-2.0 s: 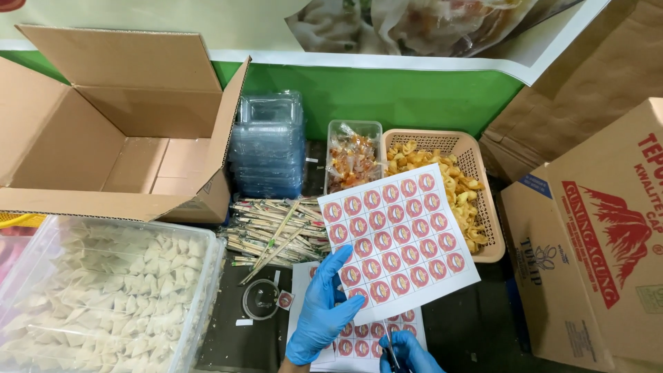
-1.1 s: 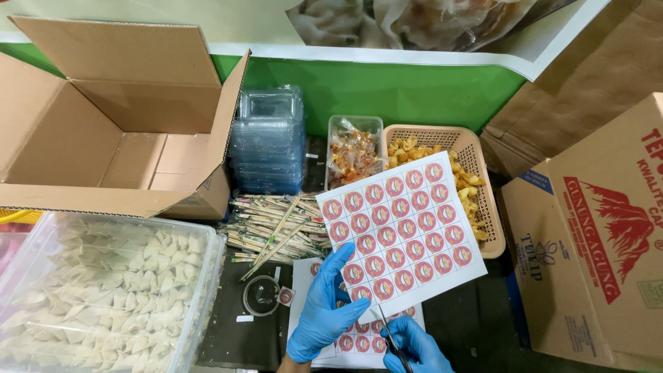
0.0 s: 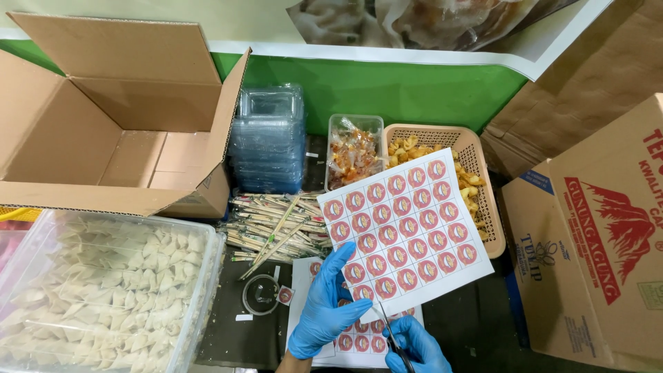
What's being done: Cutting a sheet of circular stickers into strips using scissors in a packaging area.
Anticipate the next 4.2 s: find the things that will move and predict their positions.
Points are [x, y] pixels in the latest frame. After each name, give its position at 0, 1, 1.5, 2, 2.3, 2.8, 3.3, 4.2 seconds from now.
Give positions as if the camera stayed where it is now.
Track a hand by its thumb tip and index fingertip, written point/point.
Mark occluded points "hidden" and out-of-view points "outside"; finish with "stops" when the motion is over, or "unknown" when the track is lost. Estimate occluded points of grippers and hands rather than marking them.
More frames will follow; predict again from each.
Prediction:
sheet of round red stickers: [404, 233] [408, 236] [411, 240] [415, 241] [423, 245] [431, 251] [440, 257] [453, 265]
black-handled scissors: [393, 339] [395, 338] [397, 336] [399, 333] [403, 334] [406, 336] stops
left hand: [368, 296]/[352, 247] [371, 297]/[355, 247] [374, 302]/[358, 250] [380, 305]/[362, 252] [383, 311]/[367, 255] [387, 316]/[372, 260] [391, 322]/[378, 265] [396, 332]/[386, 270]
right hand: [388, 354]/[389, 336] [389, 350]/[416, 352] [392, 347]/[415, 350] [394, 344]/[417, 350] [399, 337]/[401, 321] [410, 328]/[409, 320] [403, 330]/[404, 323] [409, 328]/[407, 328]

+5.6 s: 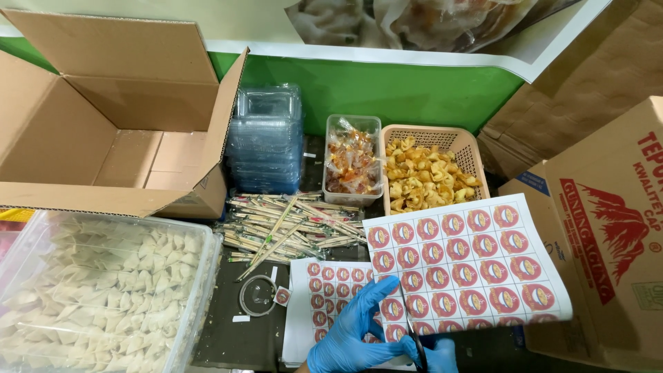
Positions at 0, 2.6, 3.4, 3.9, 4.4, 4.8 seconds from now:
sheet of round red stickers: [463, 271] [458, 283] stops
left hand: [405, 343]/[394, 279] [390, 295]/[385, 260] [391, 297]/[386, 262] [394, 301]/[387, 266] [395, 304]/[389, 268] [396, 305]/[390, 270]
right hand: [405, 336]/[425, 327] [410, 332]/[454, 355] [413, 294]/[448, 313] unknown

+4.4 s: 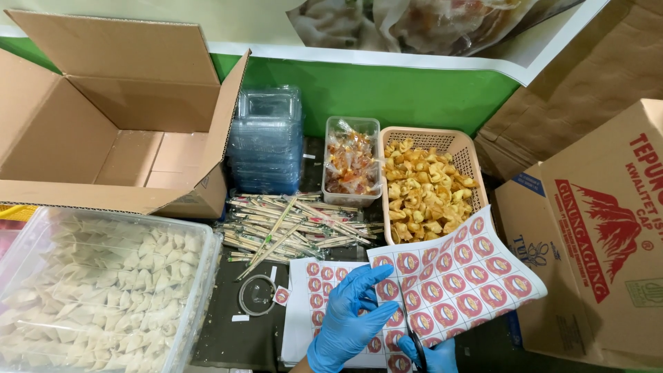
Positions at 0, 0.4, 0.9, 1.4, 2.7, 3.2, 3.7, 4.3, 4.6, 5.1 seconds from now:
sheet of round red stickers: [453, 281] [454, 282] [455, 283] [458, 283] [466, 285] [466, 285] [469, 285] [421, 276] [414, 274] [365, 280]
black-handled scissors: [411, 330] [412, 329] [413, 329] [414, 328] [417, 326] [418, 326] [420, 326] [419, 324] [413, 320] [394, 309]
narrow strip of round red stickers: hidden hidden hidden hidden hidden hidden hidden [399, 321] [392, 322] [333, 313]
left hand: [395, 302]/[389, 267] [396, 303]/[390, 269] [397, 307]/[392, 272] [401, 311]/[397, 276] [404, 317]/[400, 282] [407, 321]/[402, 283] [410, 326]/[404, 288] [408, 328]/[402, 293] [400, 320]/[395, 288] [333, 299]/[327, 276]

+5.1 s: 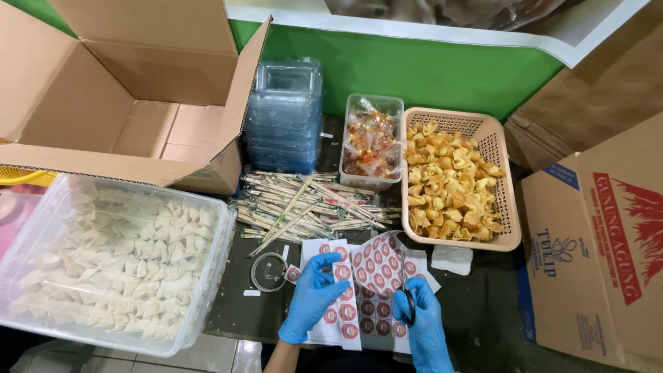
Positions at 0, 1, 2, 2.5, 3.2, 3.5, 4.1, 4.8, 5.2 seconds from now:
sheet of round red stickers: [379, 265] [387, 280] [393, 273] [401, 275] [379, 276] [374, 249] [392, 231] [398, 233] [398, 233]
black-handled scissors: [407, 296] [436, 298] [486, 318] [461, 314] [439, 318] [444, 316] [400, 339] stops
narrow strip of round red stickers: [345, 295] [327, 274] stops
left hand: [346, 282]/[341, 258] [360, 311]/[359, 274] [370, 291]/[385, 290] [380, 299]/[383, 292] [362, 300]/[348, 271] [352, 291]/[333, 250] [363, 289]/[345, 232] [368, 294]/[349, 234] [369, 295]/[348, 234]
right hand: [396, 291]/[404, 293] [429, 297]/[422, 288] [468, 306]/[474, 298] [445, 294]/[440, 290] [410, 311]/[426, 294] [430, 302]/[422, 293] [386, 350]/[396, 331] [391, 346]/[401, 338] [393, 349]/[414, 342]

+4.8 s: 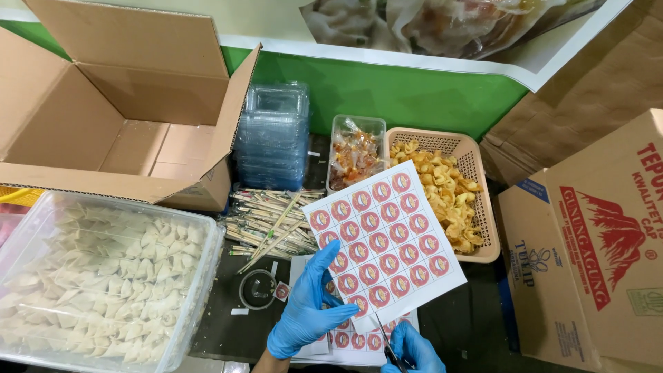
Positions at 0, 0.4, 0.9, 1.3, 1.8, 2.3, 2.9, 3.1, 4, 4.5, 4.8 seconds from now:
sheet of round red stickers: [382, 243] [383, 244] [380, 244] [387, 247] [394, 252] [397, 254] [406, 261] [409, 264] [411, 264] [402, 261] [383, 249]
black-handled scissors: [390, 346] [390, 347] [392, 351] [392, 347] [393, 347] [395, 345] [398, 348] [399, 349] [399, 349] [400, 357] [395, 360]
left hand: [355, 303]/[336, 245] [356, 304]/[335, 245] [355, 304]/[335, 245] [359, 310]/[340, 249] [363, 314]/[346, 253] [366, 316]/[350, 254] [372, 324]/[357, 260] [374, 329]/[359, 264] [374, 328]/[361, 263] [371, 322]/[355, 259] [359, 311]/[342, 250]
right hand: [379, 357]/[389, 349] [382, 361]/[402, 353] [386, 362]/[406, 356] [385, 360]/[406, 356] [387, 363]/[411, 358] [387, 361]/[411, 357] [389, 356]/[392, 331] [388, 354]/[395, 322] [388, 357]/[395, 320] [385, 355]/[391, 320] [398, 363]/[402, 361]

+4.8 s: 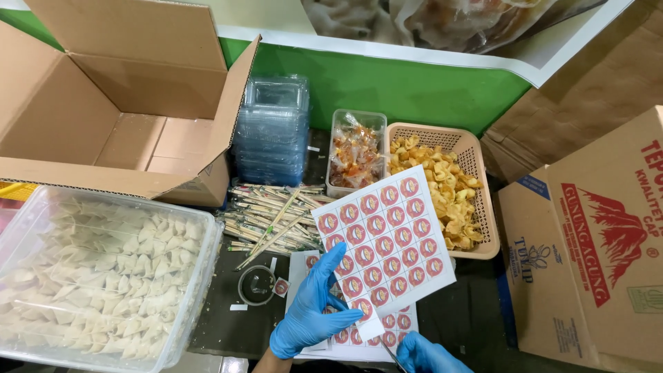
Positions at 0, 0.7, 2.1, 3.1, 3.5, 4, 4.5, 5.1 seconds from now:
sheet of round red stickers: [384, 247] [391, 255] [403, 263] [407, 272] [410, 274] [414, 278] [418, 283] [420, 285]
black-handled scissors: [395, 357] [397, 336] [397, 337] [395, 337] [395, 337] [399, 337] stops
left hand: [361, 309]/[343, 247] [366, 319]/[350, 256] [378, 332]/[360, 263] [373, 303]/[365, 268] [373, 305]/[365, 268] [379, 311]/[370, 273] [383, 316]/[375, 277] [384, 318]/[376, 280]
right hand: [399, 360]/[402, 359] [394, 342]/[394, 338] [387, 343]/[397, 332] [384, 344]/[394, 331] [387, 339]/[398, 332] [385, 340]/[398, 331] [388, 338]/[399, 329] [393, 328]/[400, 328]

